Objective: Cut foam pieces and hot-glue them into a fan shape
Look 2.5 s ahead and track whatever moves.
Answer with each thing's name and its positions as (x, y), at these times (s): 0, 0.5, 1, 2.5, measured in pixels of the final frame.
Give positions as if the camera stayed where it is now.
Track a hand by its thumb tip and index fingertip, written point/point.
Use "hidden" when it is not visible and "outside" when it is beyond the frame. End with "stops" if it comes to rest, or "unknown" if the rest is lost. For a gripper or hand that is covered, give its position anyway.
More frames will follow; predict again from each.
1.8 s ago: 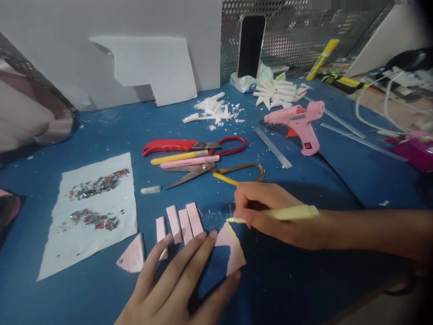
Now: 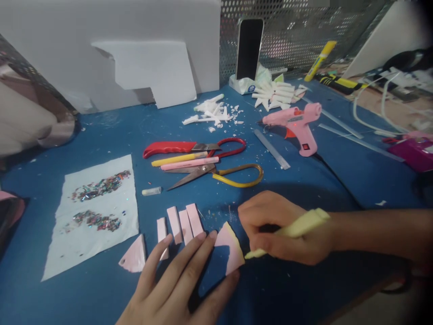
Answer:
pale yellow highlighter pen: (290, 232) (279, 199) (267, 232) (242, 204)
pink foam triangle with yellow edge: (230, 247) (207, 215) (210, 242) (221, 216)
left hand: (218, 307)/(236, 274) (191, 289)/(214, 254) (169, 289)/(211, 280) (146, 299)/(169, 290)
right hand: (250, 237)/(266, 242) (247, 243)/(240, 194) (233, 286)/(235, 244) (226, 224)/(226, 203)

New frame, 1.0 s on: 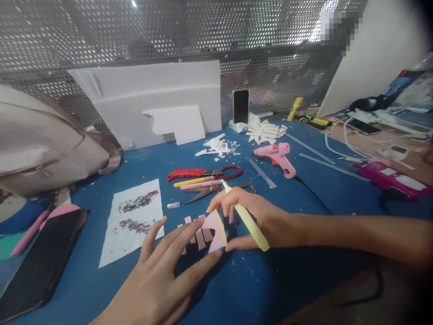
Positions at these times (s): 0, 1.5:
pale yellow highlighter pen: (248, 218) (238, 211)
pink foam triangle with yellow edge: (216, 230) (224, 220)
left hand: (189, 269)/(217, 255) (173, 277)/(189, 270)
right hand: (230, 254)/(229, 223) (228, 226)/(227, 209)

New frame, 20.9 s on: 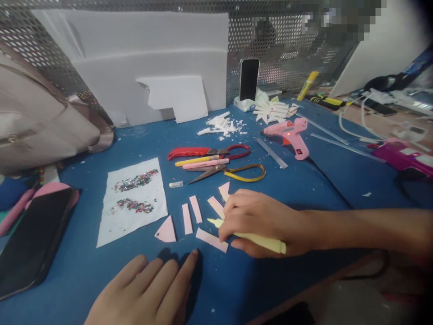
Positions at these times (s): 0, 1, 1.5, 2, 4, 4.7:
pale yellow highlighter pen: (250, 237) (247, 185) (242, 206) (236, 210) (232, 189) (220, 209)
pink foam strip: (217, 208) (217, 208) (217, 208) (217, 208) (217, 208) (209, 215)
right hand: (232, 244)/(223, 243) (240, 169)/(243, 187) (228, 201)/(238, 212) (223, 213)/(234, 218) (228, 228)/(222, 199) (223, 234)/(215, 219)

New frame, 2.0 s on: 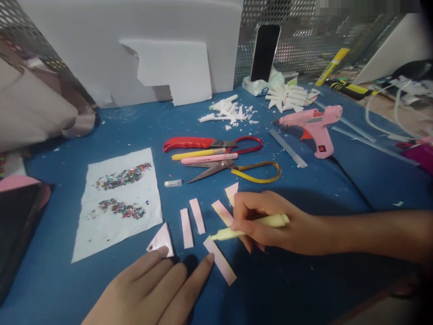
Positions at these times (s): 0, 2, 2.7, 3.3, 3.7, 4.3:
pale yellow highlighter pen: (252, 227) (244, 195) (228, 220) (223, 242) (231, 219) (230, 220)
pink foam strip: (223, 215) (223, 215) (214, 228) (210, 226) (212, 227) (215, 228)
left hand: (178, 295)/(206, 266) (176, 292)/(211, 263) (175, 286)/(208, 263) (176, 286)/(207, 262) (181, 290)/(208, 260) (180, 291)/(209, 263)
right hand: (236, 232)/(248, 235) (239, 245)/(232, 209) (232, 251)/(222, 234) (236, 261)/(223, 252) (231, 259)/(219, 231) (232, 254)/(222, 238)

